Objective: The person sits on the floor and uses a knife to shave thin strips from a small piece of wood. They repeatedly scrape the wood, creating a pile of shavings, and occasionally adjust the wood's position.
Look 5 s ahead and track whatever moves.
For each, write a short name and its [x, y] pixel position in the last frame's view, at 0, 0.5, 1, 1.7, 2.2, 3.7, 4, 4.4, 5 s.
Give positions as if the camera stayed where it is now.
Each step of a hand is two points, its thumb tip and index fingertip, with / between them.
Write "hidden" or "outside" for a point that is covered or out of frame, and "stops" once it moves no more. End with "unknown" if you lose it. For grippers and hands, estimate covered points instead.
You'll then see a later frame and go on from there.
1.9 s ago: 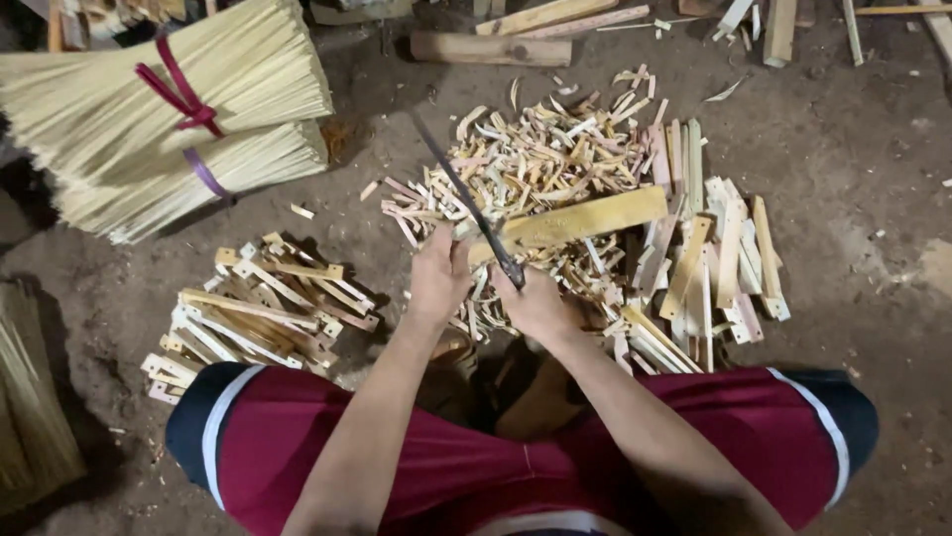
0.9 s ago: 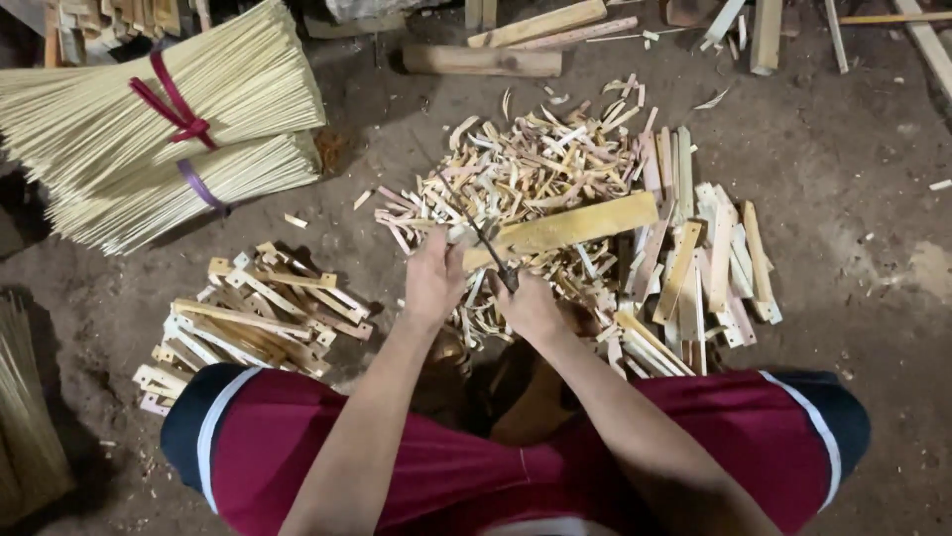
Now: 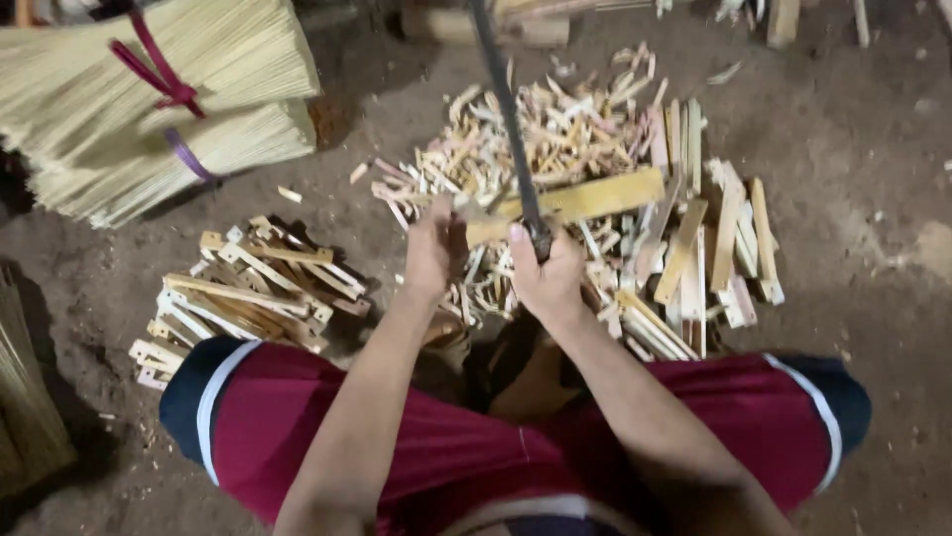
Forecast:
long dark-bladed knife: [510, 122] [467, 194] [470, 200] [470, 198] [468, 207] [471, 200] [467, 195] [476, 213] [483, 209]
small pale wooden slat: [463, 207] [462, 207] [453, 207] [451, 212] [445, 217] [455, 221] [443, 215] stops
left hand: [462, 237]/[456, 230] [464, 218]/[464, 211] [448, 218]/[446, 210] [454, 222]/[452, 216] [454, 226]/[450, 211] [484, 247]/[481, 252] [465, 219]/[456, 219] [453, 216]/[445, 217] [451, 214]/[446, 211]
right hand: [515, 230]/[528, 252] [497, 263]/[497, 284] [482, 263]/[492, 286] [489, 259]/[502, 277] [481, 267]/[503, 285] [484, 260]/[503, 274] [486, 260]/[502, 276] [474, 250]/[491, 262] [474, 248]/[489, 264]

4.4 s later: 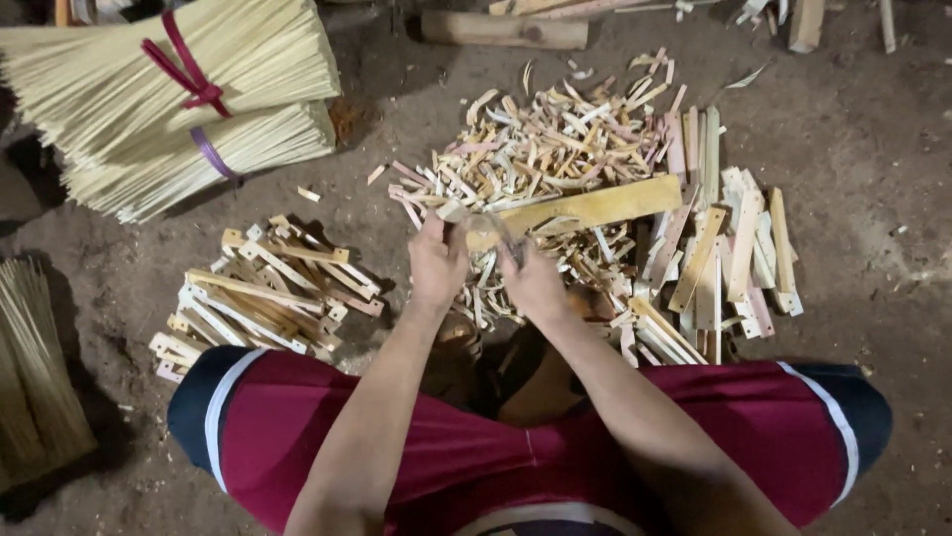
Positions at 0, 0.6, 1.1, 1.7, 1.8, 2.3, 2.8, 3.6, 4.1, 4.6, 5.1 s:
long dark-bladed knife: [491, 216] [498, 212] [484, 193] [511, 159] [525, 141] [510, 151] [515, 139] [470, 188] [500, 187] [489, 221] [465, 219]
small pale wooden slat: [454, 214] [457, 211] [459, 214] [471, 212] [473, 212] [471, 215] [473, 211] [476, 208] [460, 211] [456, 213] [451, 214]
left hand: [469, 218]/[460, 219] [466, 216]/[462, 213] [454, 219]/[453, 211] [459, 216]/[457, 206] [465, 220]/[461, 215] [466, 220]/[465, 214] [470, 231]/[465, 227] [476, 220]/[469, 213] [453, 226]/[451, 222] [458, 222]/[452, 223] [431, 214]/[428, 232]
right hand: [488, 252]/[505, 264] [489, 250]/[503, 266] [499, 259]/[513, 282] [501, 242]/[512, 263] [513, 239]/[516, 253] [507, 244]/[516, 258] [509, 242]/[525, 269] [501, 270]/[512, 278] [486, 245]/[493, 267] [476, 253]/[488, 255] [476, 275]/[488, 289]

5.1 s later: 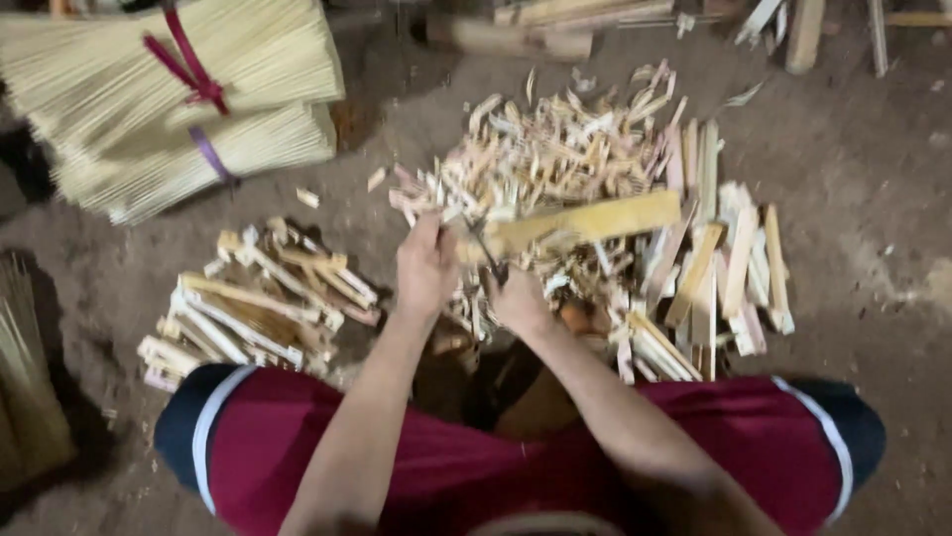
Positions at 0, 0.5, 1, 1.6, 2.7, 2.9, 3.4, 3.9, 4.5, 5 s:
long dark-bladed knife: [470, 228] [471, 219] [473, 220] [470, 227] [480, 209] [490, 191] [492, 189] [482, 228] stops
left hand: [438, 222]/[435, 240] [446, 230]/[441, 235] [453, 224]/[454, 218] [452, 224]/[448, 216] [465, 238]/[466, 233] [460, 237]/[465, 229] [465, 238]/[465, 231] [471, 247]/[469, 237] [475, 254]/[460, 246] [476, 253]/[464, 249]
right hand: [480, 284]/[491, 299] [489, 279]/[498, 290] [484, 277]/[500, 289] [475, 276]/[496, 291] [503, 279]/[509, 302] [486, 257]/[505, 284] [501, 261]/[516, 282] [502, 289]/[511, 303] [498, 289]/[507, 314] [496, 283]/[512, 296]

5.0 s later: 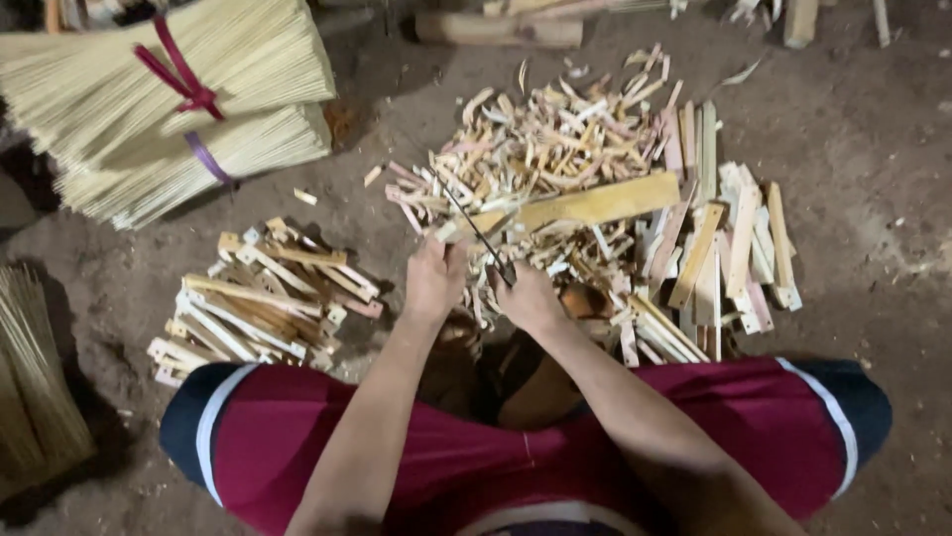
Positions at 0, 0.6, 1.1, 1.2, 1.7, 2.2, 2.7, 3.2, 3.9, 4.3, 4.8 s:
long dark-bladed knife: [472, 223] [477, 248] [464, 228] [476, 233] [495, 173] [470, 219] [385, 210] [356, 283] [707, 194] stops
small pale wooden slat: [454, 232] [448, 238] [448, 235] [450, 236] [408, 234] [427, 237] [355, 279] [256, 305] hidden hidden hidden
left hand: [467, 246]/[454, 243] [456, 250]/[446, 251] [449, 249]/[441, 243] [453, 252]/[443, 246] [408, 235]/[401, 228] [404, 244]/[396, 239] [361, 274]/[357, 275] [300, 308]/[275, 303] [659, 258]/[646, 222] [712, 271]/[697, 241] [667, 262]/[649, 246]
right hand: [489, 275]/[506, 287] [485, 283]/[502, 290] [491, 294]/[499, 292] [510, 296]/[511, 297] [491, 249]/[504, 275] [477, 271]/[490, 295] [415, 283]/[432, 290] [349, 317]/[350, 324] [666, 237]/[668, 243] [668, 253]/[670, 258] [672, 240]/[670, 250]

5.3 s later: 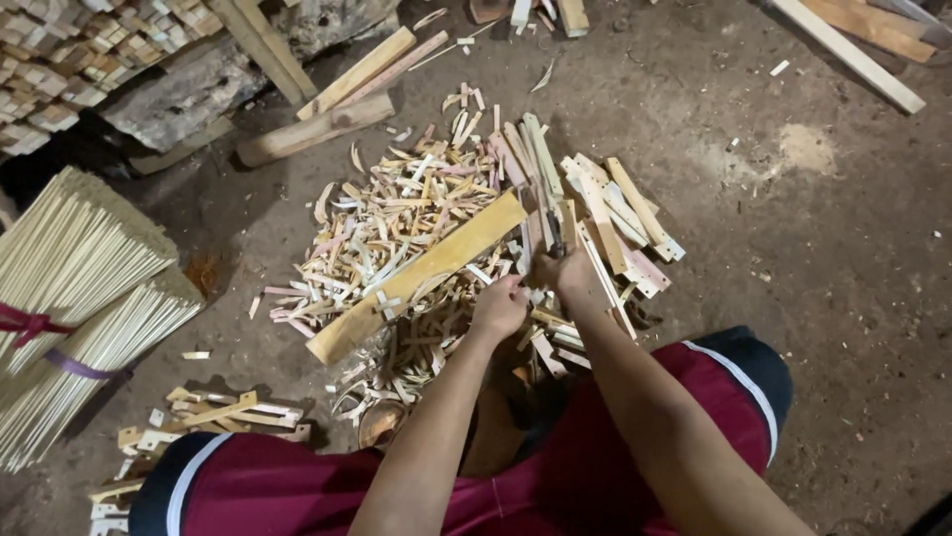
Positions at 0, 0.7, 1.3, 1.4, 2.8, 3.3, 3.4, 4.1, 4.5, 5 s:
long dark-bladed knife: [547, 208] [446, 178] [417, 279] [441, 258] [302, 269] [307, 285] [321, 238] [348, 304] [362, 296] [306, 245]
small pinkish-tan wooden slat: [527, 246] [447, 222] [292, 343] [290, 344] [334, 320] [321, 317] [321, 325] [321, 323] [324, 319] [330, 320]
left hand: [532, 291]/[524, 282] [447, 279]/[439, 279] [287, 379]/[287, 382] [284, 370]/[283, 374] [322, 333]/[315, 321] [324, 331]/[305, 322] [323, 341]/[307, 322] [324, 330]/[307, 321] [321, 332]/[307, 321] [334, 332]/[320, 323]
right hand: [526, 256]/[535, 263] [447, 257]/[459, 271] [416, 313]/[430, 323] [423, 298]/[438, 309] [345, 348]/[372, 357] [355, 349]/[383, 364] [357, 327]/[377, 330] [377, 338]/[406, 342] [367, 337]/[393, 334] [343, 333]/[356, 344]

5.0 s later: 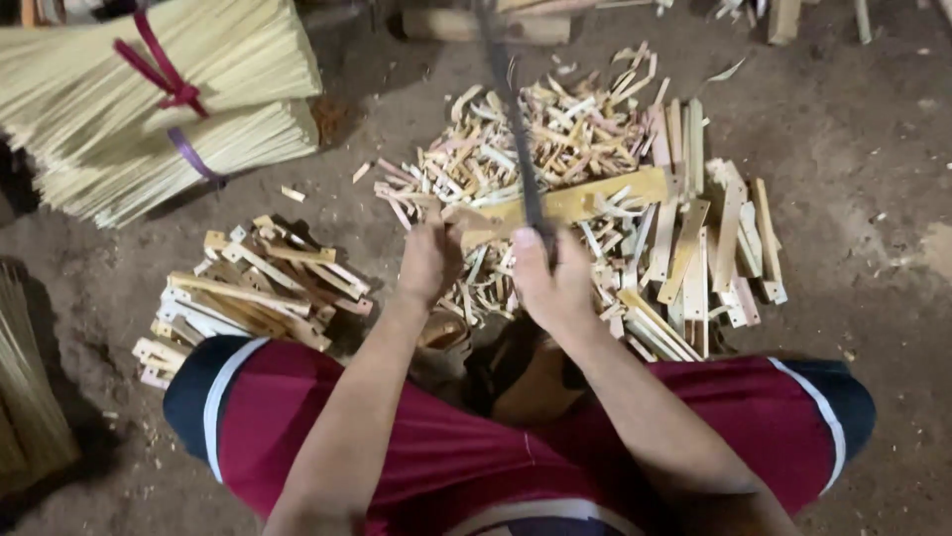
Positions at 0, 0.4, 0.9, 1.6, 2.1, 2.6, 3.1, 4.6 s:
long dark-bladed knife: [516, 131] [469, 182] [473, 189] [527, 124] [497, 221] [481, 202] [483, 201] [487, 186]
right hand: [510, 233]/[511, 249] [484, 255]/[501, 285] [486, 261]/[506, 289] [512, 244]/[514, 256] [490, 250]/[504, 269] [499, 257]/[515, 275] [499, 265]/[511, 288] [484, 251]/[502, 271]

